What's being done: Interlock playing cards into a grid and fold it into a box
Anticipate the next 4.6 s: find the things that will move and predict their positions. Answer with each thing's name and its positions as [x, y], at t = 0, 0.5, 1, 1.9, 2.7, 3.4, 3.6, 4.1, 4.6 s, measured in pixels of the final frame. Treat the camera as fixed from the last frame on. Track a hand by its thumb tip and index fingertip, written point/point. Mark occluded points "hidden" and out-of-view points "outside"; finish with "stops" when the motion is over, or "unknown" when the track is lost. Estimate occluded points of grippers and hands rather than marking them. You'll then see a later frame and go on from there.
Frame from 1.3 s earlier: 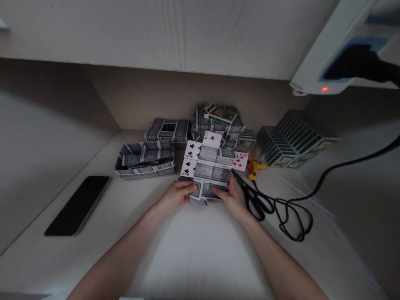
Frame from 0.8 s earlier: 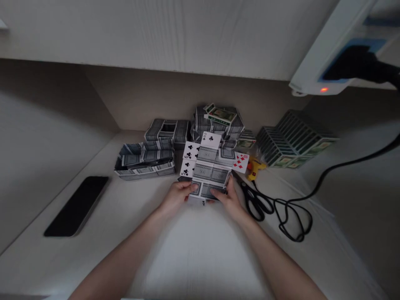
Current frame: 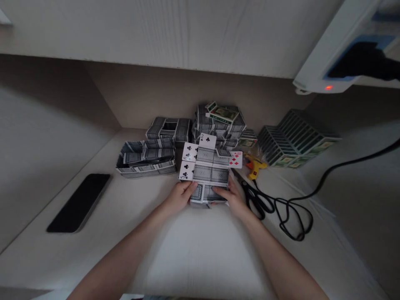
interlocked playing card grid: [209, 172] [210, 170] [212, 170] [204, 176] [208, 180] [207, 181] [208, 180] [207, 179] [204, 183]
left hand: [199, 184]/[200, 192] [199, 183]/[194, 197] [202, 190]/[192, 203] [189, 176]/[190, 179] [195, 181]/[201, 185] [195, 179]/[198, 184] [195, 179]/[197, 185] [195, 178]/[195, 184] [193, 178]/[192, 188]
right hand: [215, 189]/[218, 172] [217, 185]/[219, 171] [219, 185]/[221, 170] [225, 177]/[214, 180] [217, 181]/[214, 180] [217, 184]/[213, 182] stops

